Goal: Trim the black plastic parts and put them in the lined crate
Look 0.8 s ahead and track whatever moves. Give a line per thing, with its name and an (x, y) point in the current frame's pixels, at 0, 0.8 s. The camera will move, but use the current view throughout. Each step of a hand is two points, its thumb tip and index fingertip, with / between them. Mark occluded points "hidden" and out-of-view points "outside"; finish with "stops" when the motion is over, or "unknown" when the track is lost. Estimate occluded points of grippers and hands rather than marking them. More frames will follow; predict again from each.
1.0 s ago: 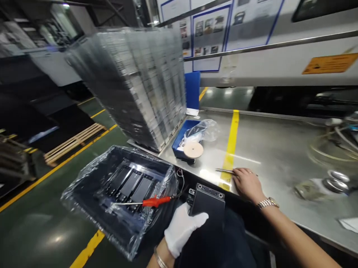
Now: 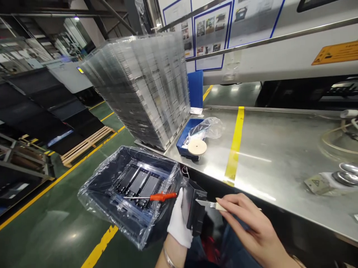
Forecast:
black plastic housing: (194, 208) (182, 205)
silver utility knife: (221, 207) (222, 257)
left hand: (187, 190)/(196, 194) (170, 190)/(175, 187)
right hand: (226, 210)/(215, 204) (223, 247)/(226, 266)

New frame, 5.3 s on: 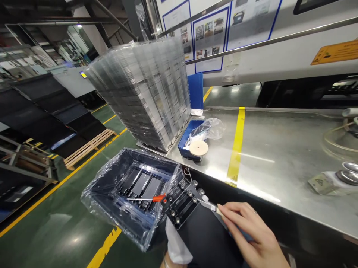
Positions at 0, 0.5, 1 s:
black plastic housing: (200, 227) (206, 233) (204, 229)
silver utility knife: (217, 210) (220, 195) (218, 203)
left hand: (187, 199)/(198, 197) (179, 224)/(190, 226) (184, 222)/(187, 212)
right hand: (228, 217)/(216, 212) (230, 203)/(219, 196) (231, 206)/(220, 199)

